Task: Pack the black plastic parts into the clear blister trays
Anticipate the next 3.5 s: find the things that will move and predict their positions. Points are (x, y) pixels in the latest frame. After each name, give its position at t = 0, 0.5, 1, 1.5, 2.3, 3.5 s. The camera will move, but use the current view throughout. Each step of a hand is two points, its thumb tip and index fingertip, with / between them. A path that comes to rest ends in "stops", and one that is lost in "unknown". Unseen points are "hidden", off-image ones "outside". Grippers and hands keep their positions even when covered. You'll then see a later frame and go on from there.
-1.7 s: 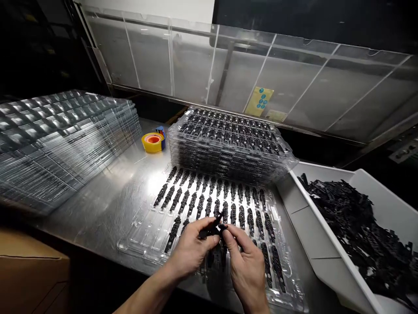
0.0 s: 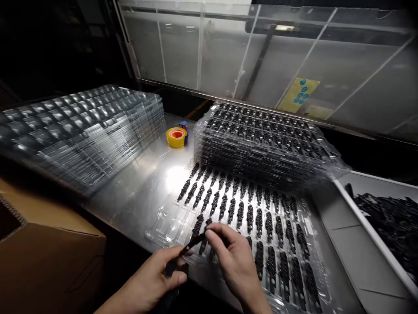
small bunch of black plastic parts: (183, 254) (146, 239) (183, 224) (173, 223) (159, 216) (155, 220)
left hand: (185, 275)/(190, 253) (159, 237)/(163, 230) (179, 216)/(185, 215) (173, 215)/(179, 206) (152, 221)/(161, 217) (169, 211)/(156, 222)
right hand: (207, 230)/(202, 234) (190, 217)/(189, 213) (191, 225)/(186, 226) (174, 238)/(178, 225) (171, 228)/(177, 223) (184, 220)/(180, 218)

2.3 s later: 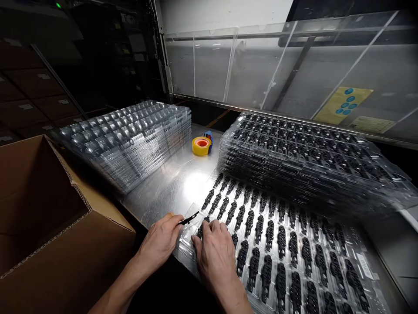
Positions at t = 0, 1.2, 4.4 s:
left hand: (180, 224)/(187, 221) (197, 218)/(185, 227) unknown
right hand: (197, 235)/(202, 231) (210, 229)/(206, 226) unknown

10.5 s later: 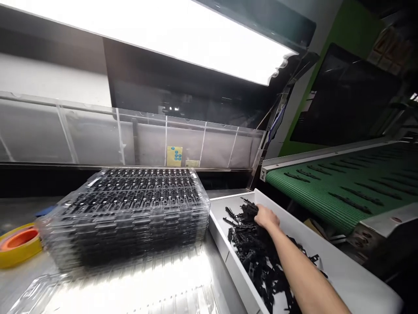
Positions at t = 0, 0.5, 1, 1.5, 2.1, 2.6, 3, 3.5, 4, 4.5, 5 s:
clear blister tray: (131, 292) (131, 292) outside outside stops
large handful of black plastic parts: (250, 212) (272, 212) (273, 207) outside outside outside outside stops
black plastic part: hidden hidden hidden hidden hidden hidden hidden (37, 307) outside outside outside
right hand: (253, 212)/(257, 210) (278, 214)/(282, 211) (260, 231)/(271, 215) outside outside outside outside (79, 301)/(73, 297) outside outside outside

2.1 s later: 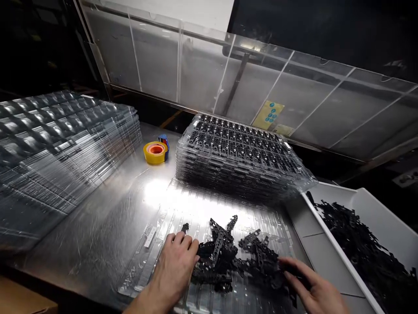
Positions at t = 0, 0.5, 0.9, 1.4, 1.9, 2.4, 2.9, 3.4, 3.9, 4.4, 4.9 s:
large handful of black plastic parts: (232, 257) (215, 271) (217, 267) stops
black plastic part: hidden hidden (171, 241) (180, 195) (177, 202) stops
black plastic part: hidden hidden hidden (197, 200) (185, 202) stops
left hand: (192, 252)/(198, 251) (167, 244)/(170, 245) (156, 248)/(160, 246) (178, 200)/(179, 205) (172, 213)/(183, 206) (176, 210)/(183, 203) (174, 208)/(183, 204) (178, 240)/(180, 234) (171, 240)/(172, 248) (179, 239)/(182, 247) (175, 240)/(182, 244)
right hand: (285, 271)/(277, 262) (208, 256)/(197, 252) (218, 245)/(213, 235) (200, 202)/(195, 198) (191, 213)/(182, 208) (189, 205)/(186, 204) (188, 206)/(185, 206) (191, 232)/(188, 232) (210, 212)/(202, 213) (196, 216)/(195, 221) (198, 214)/(194, 215)

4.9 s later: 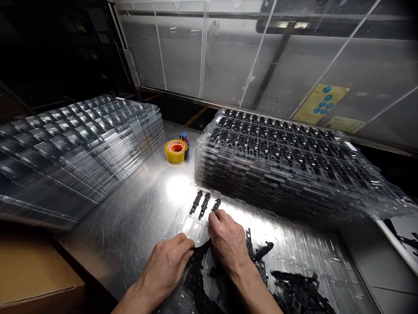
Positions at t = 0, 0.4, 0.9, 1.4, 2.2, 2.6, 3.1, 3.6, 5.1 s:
black plastic part: (199, 249) (199, 250) (193, 229) (220, 215) stops
black plastic part: hidden hidden hidden (241, 229) (233, 220) stops
black plastic part: hidden hidden hidden hidden hidden hidden (234, 257) (227, 230) (236, 224)
black plastic part: hidden hidden hidden hidden hidden hidden (248, 247) (269, 253) (249, 230)
left hand: (188, 249)/(195, 254) (188, 251)/(196, 255) (182, 232)/(193, 229) (217, 208)/(231, 203) (217, 207)/(230, 199) (219, 207)/(228, 208) (226, 264)/(239, 264) (227, 231)/(232, 236) (234, 211)/(256, 210)
right hand: (215, 223)/(211, 224) (213, 226)/(209, 225) (212, 251)/(206, 253) (254, 237)/(246, 236) (239, 211)/(229, 207) (247, 223)/(242, 222) (253, 261)/(255, 254) (287, 267)/(279, 263) (257, 255)/(262, 259)

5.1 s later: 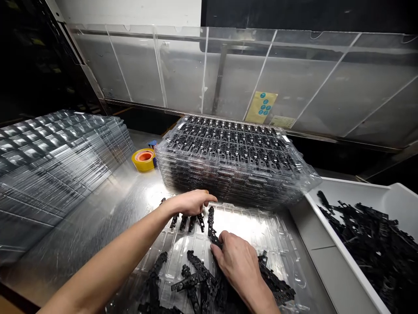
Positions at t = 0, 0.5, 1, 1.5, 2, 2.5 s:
black plastic part: hidden hidden hidden (210, 244) (229, 227) (228, 221)
black plastic part: hidden hidden hidden hidden (255, 227) (241, 223)
left hand: (196, 209)/(217, 204) (200, 210)/(210, 211) (200, 284)/(202, 275) (210, 253)/(217, 246) (230, 216)/(225, 213) (228, 212)/(235, 207)
right hand: (218, 245)/(222, 248) (228, 219)/(223, 219) (232, 233)/(221, 222) (224, 248)/(218, 235) (261, 230)/(257, 230) (252, 240)/(244, 240)

